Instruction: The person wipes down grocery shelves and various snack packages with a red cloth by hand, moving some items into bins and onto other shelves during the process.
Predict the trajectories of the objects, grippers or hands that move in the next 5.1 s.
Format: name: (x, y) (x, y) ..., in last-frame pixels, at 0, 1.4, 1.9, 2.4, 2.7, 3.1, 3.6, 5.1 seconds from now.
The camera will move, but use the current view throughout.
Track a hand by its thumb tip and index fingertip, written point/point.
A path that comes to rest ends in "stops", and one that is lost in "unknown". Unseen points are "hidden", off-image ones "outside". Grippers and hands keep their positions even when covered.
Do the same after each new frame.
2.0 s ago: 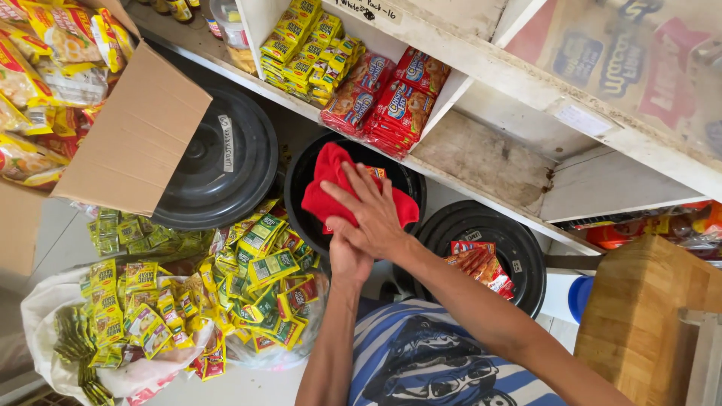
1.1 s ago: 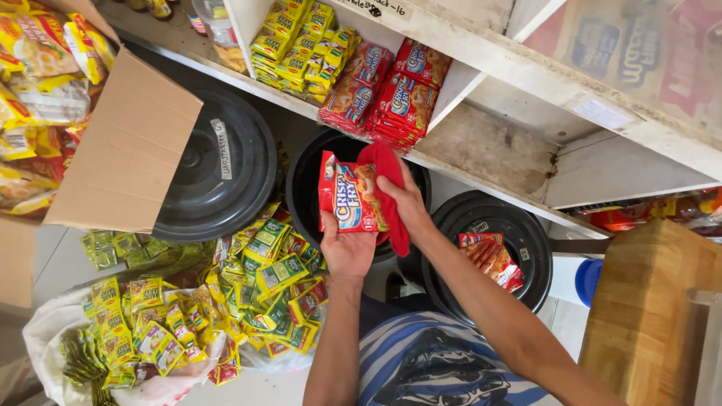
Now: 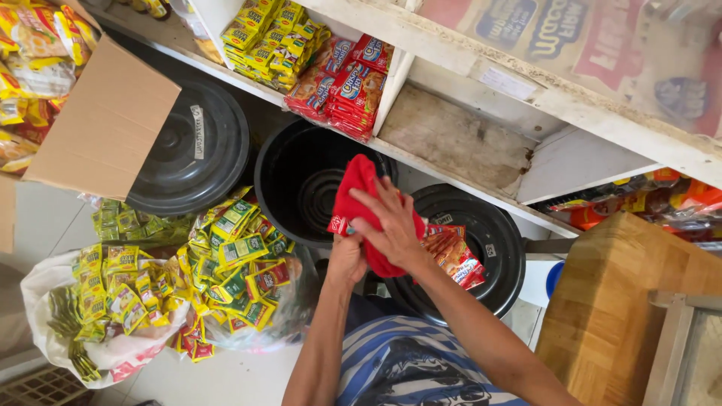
red cloth: (370, 214) (499, 81) (494, 102) (480, 107) (482, 103) (482, 100) (488, 97) (488, 99)
red Crispy Fry packet: (344, 220) (366, 76) (367, 90) stops
left hand: (365, 230)/(356, 214) (374, 105)/(366, 115) (429, 261)/(425, 261) (434, 281)/(431, 265) (440, 279)/(429, 264) (450, 269)/(437, 252) (447, 269)/(436, 256) (418, 267)/(435, 257)
right hand: (356, 220)/(354, 191) (483, 79)/(512, 49) (478, 95)/(507, 63) (464, 93)/(490, 65) stops

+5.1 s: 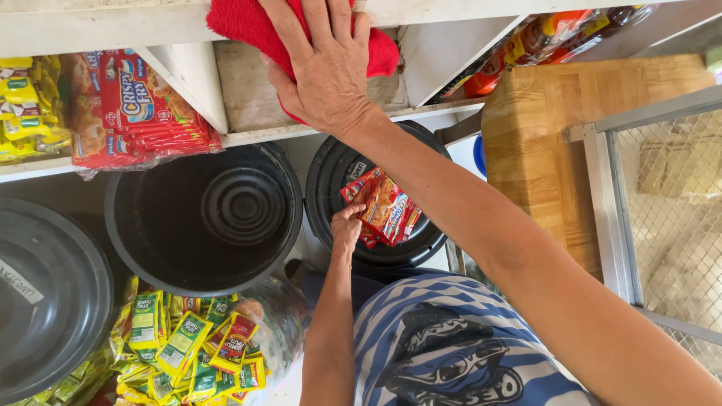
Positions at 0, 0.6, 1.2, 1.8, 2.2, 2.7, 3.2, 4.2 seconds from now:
red cloth: (299, 45) (297, 41) (300, 259) (243, 276) (281, 270) (233, 380) (211, 347) (243, 280)
red Crispy Fry packet: (384, 206) (382, 221) (300, 210) (231, 291) (201, 300) (214, 323) (225, 318) (139, 379)
left hand: (354, 228)/(363, 206) (360, 216)/(359, 203) (298, 277)/(282, 251) (280, 317)/(203, 283) (210, 341)/(147, 317) (124, 364)/(157, 294) (143, 340)/(171, 270) outside/(79, 355)
right hand: (263, 52)/outside (276, 63)/outside (287, 287)/(261, 255) (209, 283)/(187, 239) (242, 276)/(230, 251) outside/(242, 390) (215, 393)/(179, 358) (210, 250)/(205, 221)

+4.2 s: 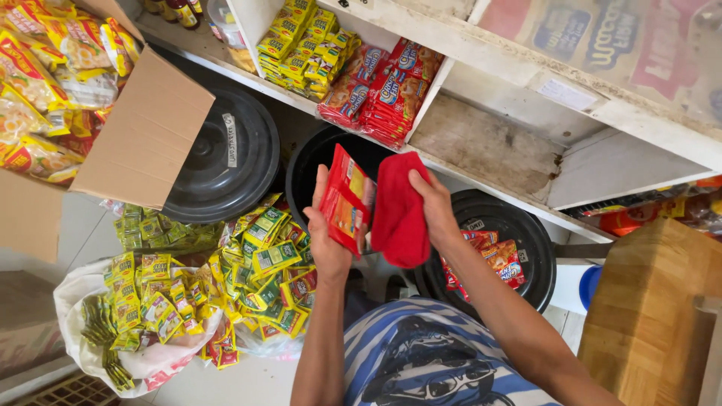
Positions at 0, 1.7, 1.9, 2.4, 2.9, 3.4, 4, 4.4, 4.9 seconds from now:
red cloth: (400, 210) (365, 186) (409, 195) (442, 178) (476, 133) (535, 99) stops
red Crispy Fry packet: (346, 201) (343, 212) (376, 245) (368, 232) (360, 219) (352, 206) (334, 217) (317, 205) (323, 197)
left hand: (317, 208)/(329, 168) (301, 215)/(329, 186) (348, 274)/(358, 229) unknown
right hand: (406, 174)/(406, 161) (354, 178)/(354, 150) (406, 195)/(402, 187) (456, 150)/(456, 175) (481, 106)/(488, 128) (527, 62)/(558, 40) (524, 69)/(558, 39) (522, 68)/(552, 43) (520, 66)/(551, 43)

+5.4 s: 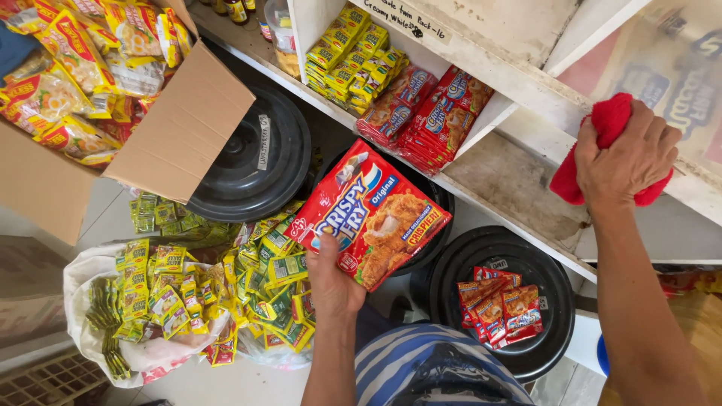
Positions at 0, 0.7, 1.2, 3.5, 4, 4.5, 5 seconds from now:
red cloth: (600, 149) (608, 144) (605, 139) hidden (603, 163) (455, 220) (433, 240)
red Crispy Fry packet: (369, 215) (372, 175) (454, 104) (454, 121) stops
red Crispy Fry packet: hidden hidden hidden (491, 318) (485, 278) (442, 268) (410, 269)
left hand: (325, 237)/(333, 220) (366, 201)/(359, 183) (452, 126)/(436, 110) (487, 318)/(487, 315) (460, 292)/(462, 254) (429, 280)/(413, 232) (404, 287)/(390, 231)

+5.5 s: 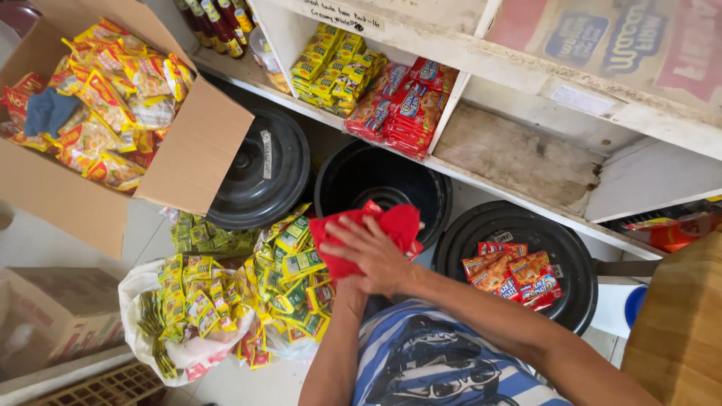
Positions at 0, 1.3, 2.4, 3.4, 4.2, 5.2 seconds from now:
red cloth: (363, 237) (330, 209) (344, 238) (362, 202) (340, 246) (400, 214)
red Crispy Fry packet: (378, 226) (332, 253) (321, 219) (328, 224) (321, 230) (363, 233)
left hand: (331, 253)/(333, 232) (294, 224)/(320, 191) (281, 221)/(319, 215) (291, 235)/(312, 190) (307, 218)/(330, 189) (355, 228)/(366, 220)
right hand: (340, 254)/(328, 219) (316, 250)/(302, 217) (350, 251)/(334, 235) (342, 212)/(345, 187) (340, 303)/(321, 242) (371, 210)/(377, 190)

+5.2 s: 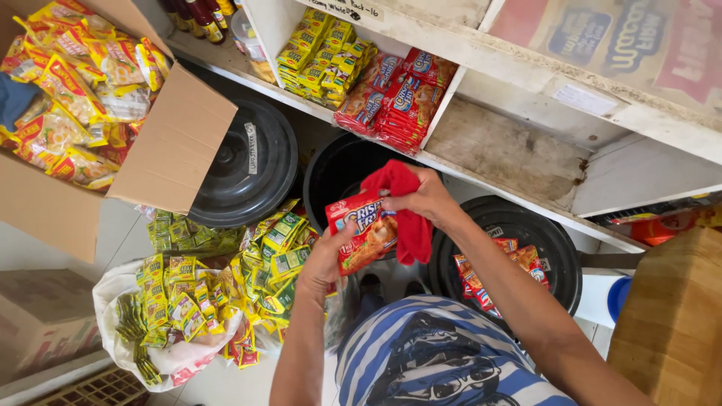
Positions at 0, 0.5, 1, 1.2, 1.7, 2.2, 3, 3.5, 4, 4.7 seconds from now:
red cloth: (404, 209) (348, 226) (388, 186) (389, 185) (411, 170) (370, 211) (434, 224) (555, 132) (563, 124) (569, 114)
red Crispy Fry packet: (363, 229) (354, 191) (341, 204) (344, 204) (348, 209) (345, 191) (384, 183) (377, 146) (417, 113) (420, 111)
left hand: (354, 224)/(364, 214) (320, 223)/(343, 208) (303, 219)/(327, 198) (305, 221)/(327, 200) (303, 225)/(325, 204) (314, 221)/(336, 207) (363, 197)/(370, 182) (362, 156)/(358, 148) (410, 119)/(404, 115) (414, 122)/(412, 138)
right hand: (374, 205)/(379, 184) (325, 275)/(328, 216) (389, 175)/(384, 166) (394, 171)/(388, 165) (416, 145)/(412, 149) (345, 256)/(343, 217) (417, 200)/(422, 185) (539, 104)/(577, 74) (552, 88)/(582, 66) (556, 85)/(584, 63)

